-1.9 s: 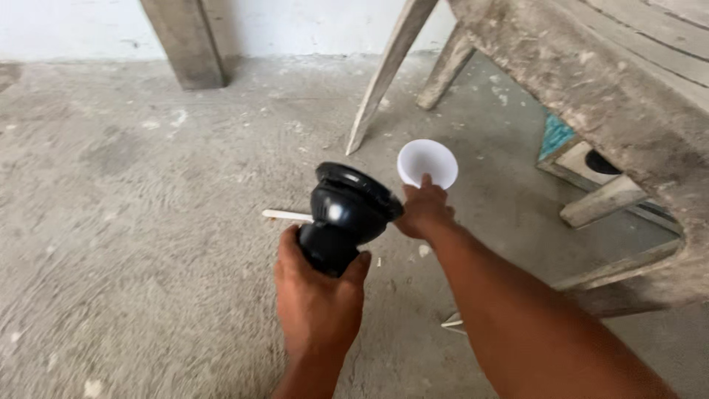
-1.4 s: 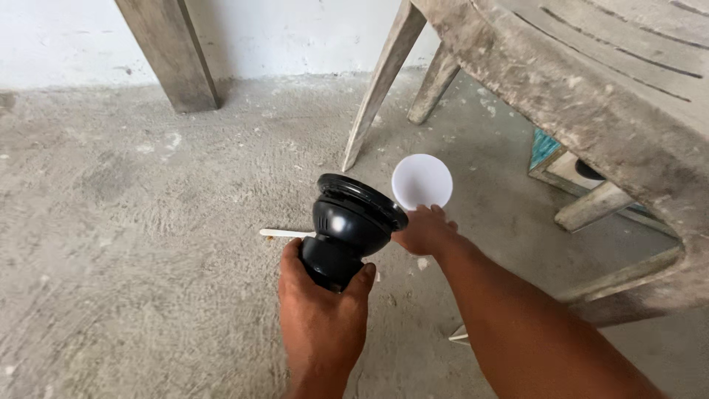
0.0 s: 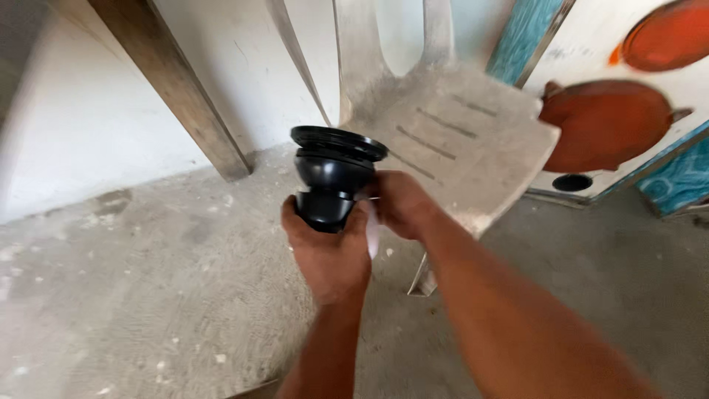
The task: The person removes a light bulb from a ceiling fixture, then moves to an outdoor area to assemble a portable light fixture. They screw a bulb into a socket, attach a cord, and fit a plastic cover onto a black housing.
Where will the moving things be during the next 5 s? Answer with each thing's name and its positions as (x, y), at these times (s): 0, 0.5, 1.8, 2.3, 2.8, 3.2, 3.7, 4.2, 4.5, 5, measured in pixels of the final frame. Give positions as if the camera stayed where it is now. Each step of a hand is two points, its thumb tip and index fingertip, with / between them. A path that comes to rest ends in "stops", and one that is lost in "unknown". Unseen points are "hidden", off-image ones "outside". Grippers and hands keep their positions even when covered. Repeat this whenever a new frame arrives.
black lamp housing: (332, 175) outside hidden hidden hidden hidden hidden hidden hidden hidden
white plastic dome cover: (370, 229) (483, 12) hidden hidden hidden hidden hidden hidden hidden hidden
left hand: (363, 208)/(292, 194) outside unknown
right hand: (363, 176)/(350, 185) outside unknown

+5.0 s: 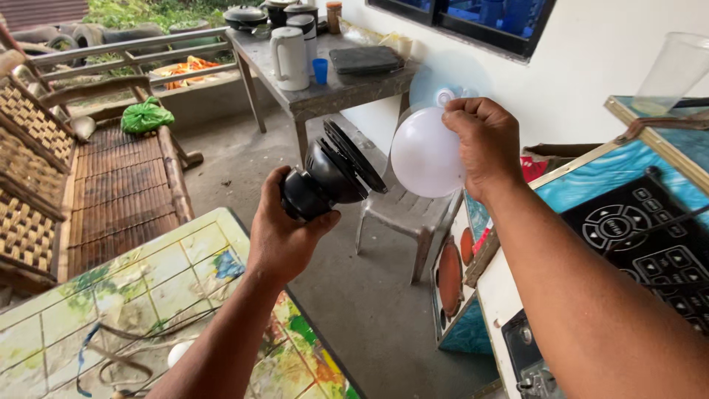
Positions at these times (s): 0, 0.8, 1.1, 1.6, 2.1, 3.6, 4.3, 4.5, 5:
black lamp housing: (330, 174) (235, 250) (206, 283) (175, 318) (184, 320) outside outside outside outside
white plastic dome cover: (429, 153) (257, 313) (188, 373) (185, 361) (186, 392) outside outside stops
white bulb in tan corded socket: (181, 355) (181, 355) (181, 355) (181, 355) (181, 355) (181, 355) outside outside outside
left hand: (338, 217)/(290, 169) (249, 297)/(190, 248) (216, 334)/(160, 278) (174, 359)/(142, 309) (183, 359)/(158, 298) outside outside outside outside
right hand: (448, 117)/(447, 112) (355, 182)/(354, 177) (321, 217)/(319, 212) (289, 281)/(286, 274) (305, 276)/(301, 273) (273, 372)/(285, 360) (199, 370)/(213, 353) (179, 387)/(196, 354) (175, 363)/(187, 341)

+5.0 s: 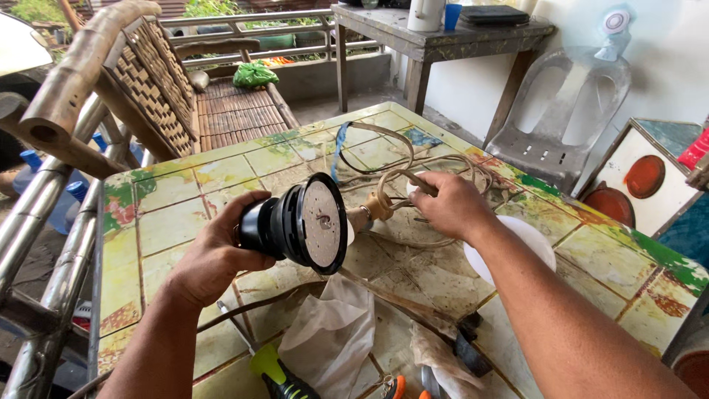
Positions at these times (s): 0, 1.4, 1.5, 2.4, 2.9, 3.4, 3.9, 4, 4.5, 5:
black lamp housing: (297, 225) (323, 238) (327, 236) (326, 227) (326, 227) (323, 226) (343, 222) (341, 223) (373, 252) (377, 255)
white plastic dome cover: (514, 249) (514, 249) (514, 249) (514, 249) (514, 249) (514, 249) (511, 278) (524, 287) hidden hidden
white bulb in tan corded socket: (363, 216) (389, 150) (409, 149) (383, 158) (346, 166) (313, 200) stops
left hand: (268, 264)/(273, 200) (294, 271)/(301, 202) (302, 270)/(306, 203) (283, 251)/(311, 195) (302, 256)/(305, 197) (309, 254)/(297, 190) (326, 257)/(312, 190) (324, 259)/(312, 192) (359, 293)/(355, 224) (359, 296)/(354, 230)
right hand: (415, 194)/(418, 180) (374, 174)/(381, 143) (384, 173)/(392, 149) (367, 176)/(399, 130) (360, 188)/(368, 146) (439, 155)/(453, 140) (467, 273)/(477, 212) (465, 271)/(478, 209) (416, 269)/(430, 185) (424, 279)/(437, 193)

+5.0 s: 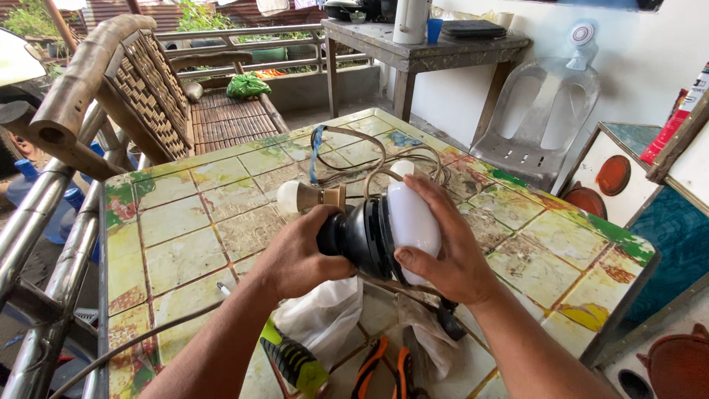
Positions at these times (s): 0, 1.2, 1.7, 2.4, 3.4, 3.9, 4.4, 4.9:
black lamp housing: (360, 237) (368, 241) (367, 242) (382, 243) (403, 235) (442, 223) (502, 210) (484, 218)
white plastic dome cover: (414, 229) (440, 190) (438, 193) (432, 217) (468, 222) (511, 214) (565, 191) (530, 184)
left hand: (344, 272)/(340, 218) (353, 274)/(350, 222) (352, 274)/(348, 220) (362, 277)/(349, 208) (388, 273)/(366, 202) (407, 272)/(375, 192) (386, 272)/(378, 245) (387, 281)/(364, 278)
right hand: (399, 252)/(410, 179) (415, 263)/(420, 187) (418, 265)/(421, 191) (422, 251)/(427, 184) (427, 254)/(472, 189) (493, 208)/(484, 202) (541, 188)/(552, 187) (517, 197)/(530, 196)

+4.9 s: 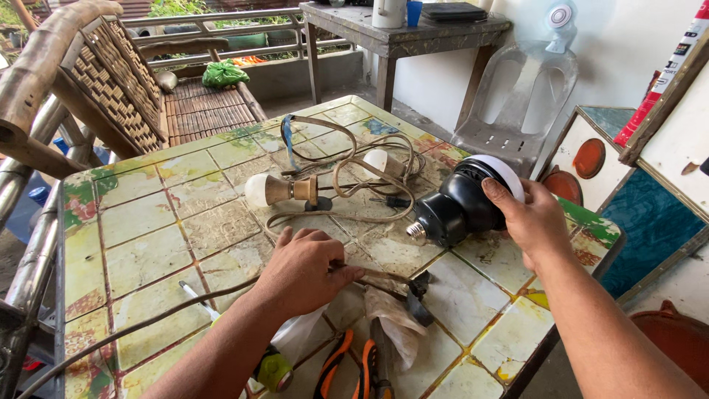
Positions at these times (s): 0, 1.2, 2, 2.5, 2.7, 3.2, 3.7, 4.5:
black lamp housing: (460, 207) (478, 190) (461, 194) (459, 193) (463, 198) stops
white plastic dome cover: (501, 173) (462, 156) (439, 163) stops
left hand: (360, 275)/(338, 272) (361, 266)/(337, 260) (324, 235)/(317, 221) (306, 213)/(299, 202) (322, 227)/(318, 215) (345, 274)/(340, 266) (326, 242)/(325, 216) (320, 244)/(317, 215)
right hand: (490, 185)/(504, 183) (471, 218)/(504, 165) (466, 217)/(499, 167) (463, 216)/(497, 166) (451, 217)/(487, 165) (389, 304)/(382, 272) (376, 219)/(382, 208) (386, 216)/(384, 206)

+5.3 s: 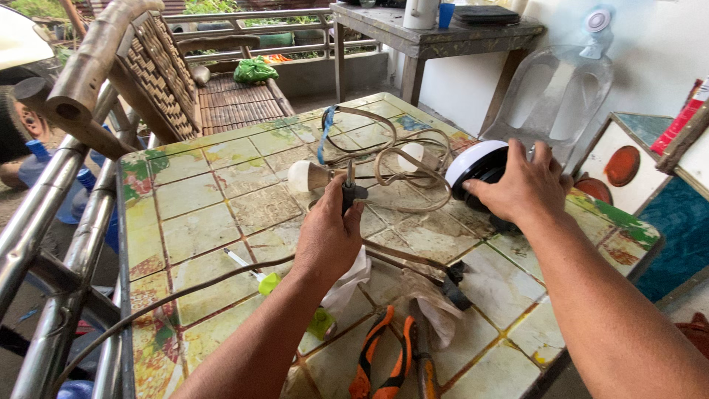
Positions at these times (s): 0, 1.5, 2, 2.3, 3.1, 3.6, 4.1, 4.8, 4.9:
black lamp housing: (493, 183) (365, 181) (344, 184) (367, 196) (376, 209) (373, 202) (383, 211) (388, 218) (388, 217)
white plastic dome cover: (471, 158) (472, 178) (472, 178) (468, 175) (431, 154) (406, 169) (427, 177) (432, 186) (432, 184)
small black plug: (351, 194) (303, 190) (302, 188) (327, 192) (335, 199) hidden hidden hidden hidden
left hand: (358, 206)/(343, 176) (342, 182)/(325, 187) (343, 197)/(317, 177) (375, 220)/(334, 175) (378, 237)/(338, 181) (383, 243)/(338, 172) (388, 257)/(356, 183) (388, 261)/(356, 190) (389, 261)/(357, 189)
right hand: (468, 190)/(513, 138) (350, 184)/(380, 144) (407, 166)/(389, 172) (487, 174)/(523, 159) (473, 135)/(478, 137) (423, 171)/(428, 144) (433, 199)/(437, 147) (442, 207)/(441, 158) (444, 207)/(444, 157)

